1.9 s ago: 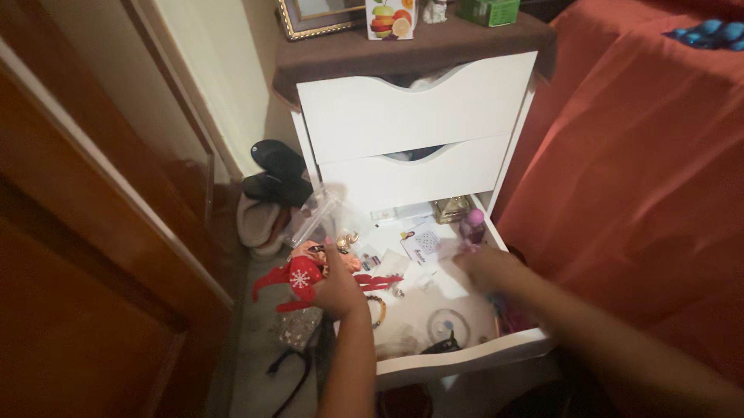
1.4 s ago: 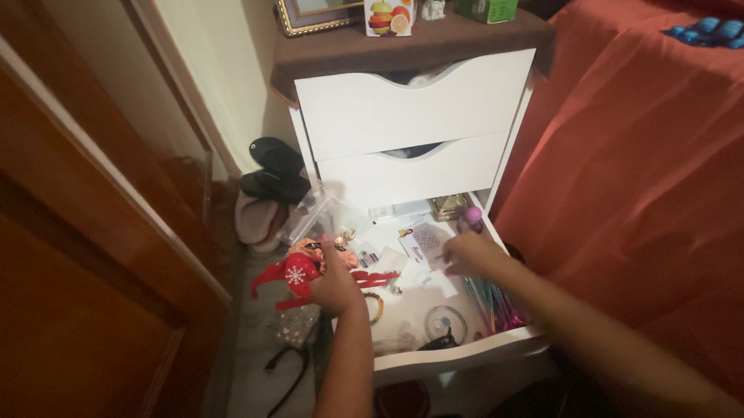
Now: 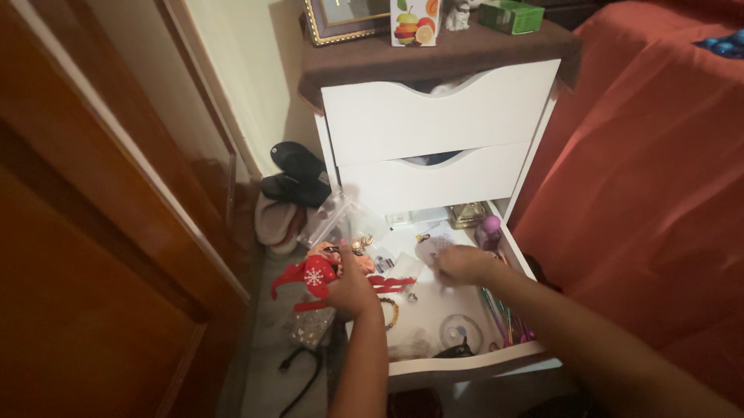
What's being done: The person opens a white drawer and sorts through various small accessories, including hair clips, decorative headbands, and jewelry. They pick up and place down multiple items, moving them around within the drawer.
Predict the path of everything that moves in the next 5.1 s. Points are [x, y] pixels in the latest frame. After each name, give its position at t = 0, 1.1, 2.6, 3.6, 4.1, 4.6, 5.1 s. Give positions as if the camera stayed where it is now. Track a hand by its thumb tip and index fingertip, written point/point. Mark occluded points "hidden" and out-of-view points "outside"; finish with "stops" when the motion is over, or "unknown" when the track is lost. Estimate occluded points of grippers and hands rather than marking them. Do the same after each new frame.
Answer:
red reindeer antler headband with peach scrunchie: [321, 274] [303, 278] [310, 274] [309, 274] [310, 270] stops
right hand: [441, 275]/[448, 274] [463, 290]/[457, 287] [591, 201]/[594, 203] [448, 307]/[452, 299] [469, 261]/[472, 263] [424, 315]/[420, 293] [441, 263]/[437, 262]

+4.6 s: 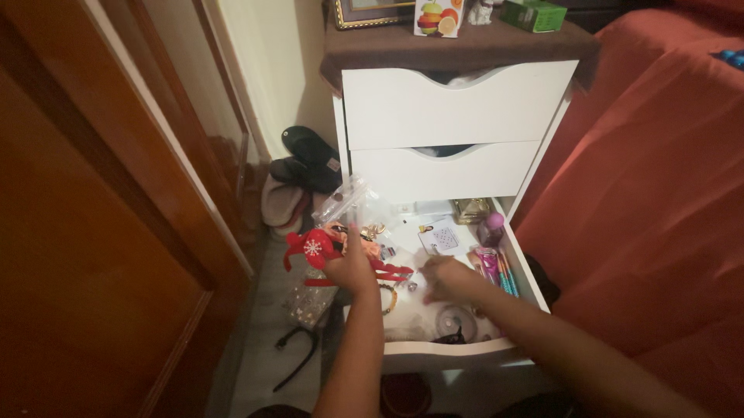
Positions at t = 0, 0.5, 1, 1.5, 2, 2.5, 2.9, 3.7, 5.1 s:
red reindeer antler headband with peach scrunchie: [320, 246] [319, 246] [321, 245] [323, 245] [322, 244] [326, 245] [333, 245] [332, 240] [322, 269]
clear zip bag with gold jewelry: [353, 207] [353, 207] [357, 208] [361, 207] [358, 207] [332, 212] [344, 210] [340, 207] [326, 225]
white card with QR code: [441, 236] [441, 236] [441, 236] [441, 236] [441, 236] [441, 236] [419, 242] [419, 245] [396, 216]
left hand: [351, 227]/[349, 238] [350, 226]/[341, 232] [353, 225]/[338, 231] [355, 224]/[342, 233] [353, 223]/[346, 234] [345, 232]/[350, 245] [352, 240]/[344, 244] [351, 236]/[351, 241] [340, 252]/[342, 258]
right hand: [423, 302]/[421, 280] [444, 253]/[440, 252] [444, 268]/[452, 270] [409, 284]/[411, 278] [538, 221]/[534, 220] [460, 262]/[460, 245] [414, 256]/[449, 252] [426, 253]/[430, 255] [404, 219]/[404, 222]

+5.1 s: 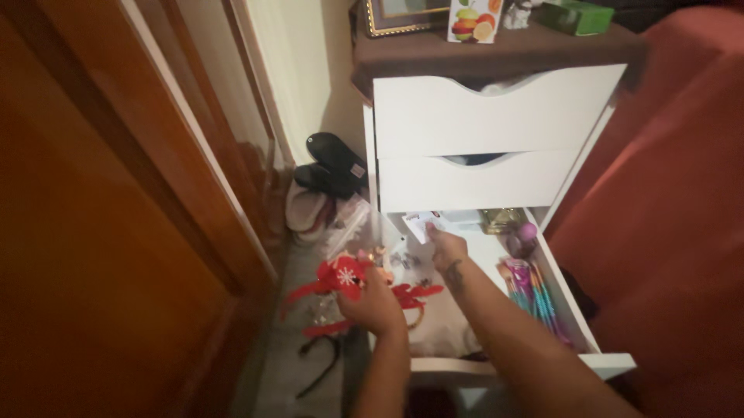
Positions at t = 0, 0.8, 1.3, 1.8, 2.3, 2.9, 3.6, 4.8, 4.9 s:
clear zip bag with gold jewelry: [352, 232] [367, 232] [360, 230] [363, 229] stops
white card with QR code: [424, 224] [407, 223] stops
small packet of dark accessories: [408, 262] hidden hidden [416, 265] [412, 258] [446, 262] [481, 265] [485, 281] [485, 281]
left hand: [365, 260]/[367, 267] [371, 254]/[371, 258] [364, 250]/[369, 260] [366, 252]/[365, 257] [368, 252]/[365, 260] [375, 259]/[373, 262] [376, 257]/[365, 250] [375, 253]/[378, 257] [375, 252]/[377, 259]
right hand: [430, 226]/[430, 228] [411, 231]/[409, 236] [407, 260]/[407, 257] [429, 267]/[425, 256] [411, 264]/[412, 266] [471, 231]/[472, 230] [469, 260]/[470, 256] [452, 235]/[455, 232] [453, 235]/[457, 234]

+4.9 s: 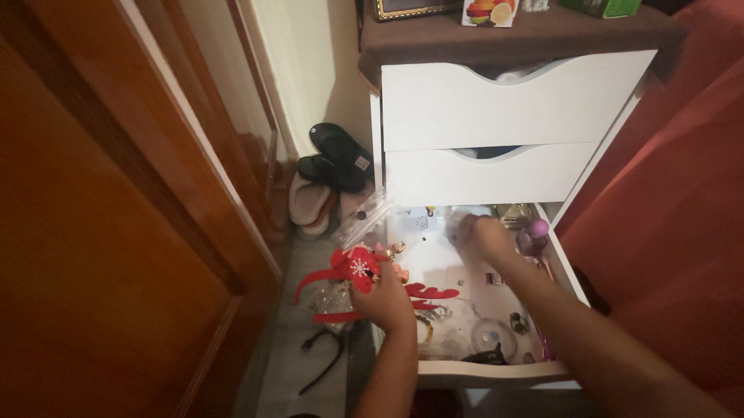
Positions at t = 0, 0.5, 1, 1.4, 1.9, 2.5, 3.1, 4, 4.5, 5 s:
small packet of dark accessories: [494, 279] [494, 279] [494, 279] [494, 279] [494, 279] [494, 279] [493, 281] [500, 258] hidden hidden
left hand: [381, 253]/[382, 259] [380, 252]/[380, 255] [383, 254]/[384, 255] [384, 250]/[379, 252] [384, 252]/[374, 246] [384, 252]/[377, 249] [386, 255]/[386, 257] stops
right hand: [461, 233]/[466, 231] [444, 246]/[438, 239] [480, 205]/[483, 212] [475, 225]/[475, 227] [475, 240]/[482, 218] [473, 236]/[472, 229] [498, 291]/[492, 279] [501, 272]/[494, 269] [487, 300]/[485, 300] [462, 298]/[477, 272]

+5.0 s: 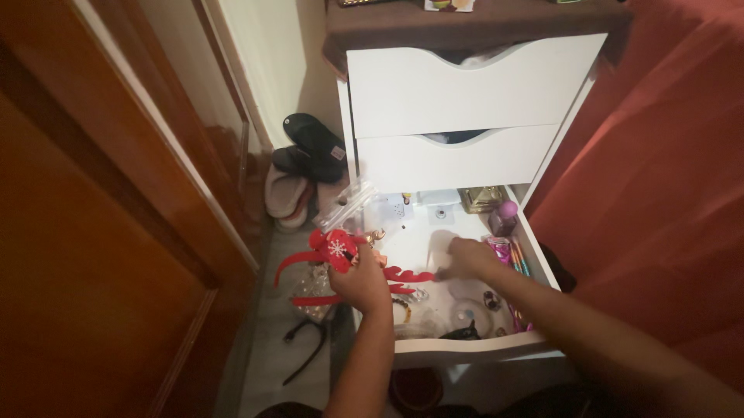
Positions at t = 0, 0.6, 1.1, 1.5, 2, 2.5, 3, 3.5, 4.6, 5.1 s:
red reindeer antler headband with peach scrunchie: [338, 250] [341, 253] [337, 252] [337, 253] [335, 250] [344, 240] [385, 229] [363, 237] [414, 234] [392, 230]
clear zip bag with gold jewelry: [353, 211] [351, 212] [347, 212] [346, 213] [346, 211] [371, 213] [427, 244] [396, 214] [387, 214] [387, 214]
silver bangles: [470, 317] [470, 317] [470, 317] [470, 317] [470, 317] [470, 317] [470, 317] hidden hidden [489, 238]
small beige earring card: [441, 267] [397, 244] [392, 251] [392, 251] [392, 251] hidden hidden hidden hidden hidden
left hand: [361, 239]/[364, 246] [364, 246]/[362, 246] [357, 234]/[359, 240] [360, 242]/[358, 242] [358, 237]/[361, 244] [370, 238]/[366, 243] [401, 247]/[391, 255] [380, 240]/[372, 247] [408, 245]/[395, 255] [413, 240]/[404, 241]
right hand: [439, 279]/[452, 253] [396, 251]/[405, 228] [407, 254]/[405, 246] [426, 300]/[428, 294] [405, 247]/[405, 244] [417, 220]/[401, 212] [452, 215]/[428, 227] [414, 211]/[409, 209] [481, 305]/[465, 294] [483, 248]/[490, 245]

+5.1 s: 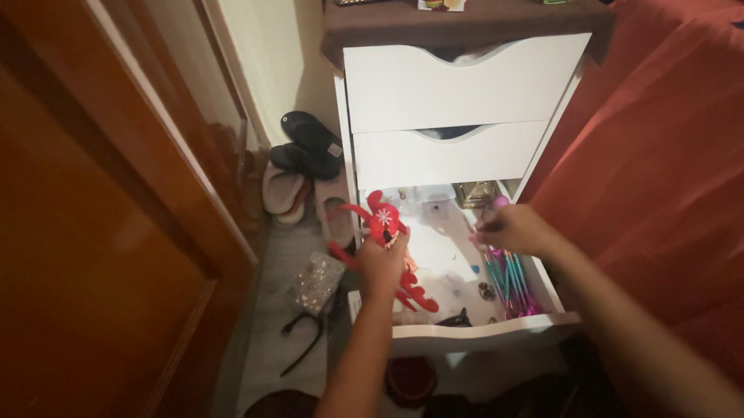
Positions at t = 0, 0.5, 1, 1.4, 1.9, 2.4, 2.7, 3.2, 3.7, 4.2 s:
red reindeer antler headband with peach scrunchie: [386, 223] [389, 235] [404, 240] [423, 243] [418, 241] [411, 231] [404, 205] [389, 204] [380, 207] [385, 204]
silver bangles: [479, 230] [434, 238] [475, 203] [452, 227] stops
long dark decorated hair clip: hidden hidden hidden hidden hidden hidden [440, 230] [444, 217] [475, 242] [474, 260]
left hand: [406, 232]/[398, 234] [425, 246]/[412, 238] [415, 241]/[411, 243] [431, 249]/[424, 249] [427, 246]/[418, 250] [422, 241]/[417, 244] [430, 220]/[430, 219] [420, 217]/[419, 220] [412, 214]/[411, 216] [410, 220]/[409, 223]
right hand: [474, 240]/[481, 237] [436, 228]/[427, 237] [471, 208]/[478, 220] [456, 244]/[456, 244] [457, 256]/[449, 251] [455, 243]/[458, 246] [448, 222]/[448, 228] [450, 208]/[451, 218] [467, 244]/[483, 233] [452, 212]/[459, 220]

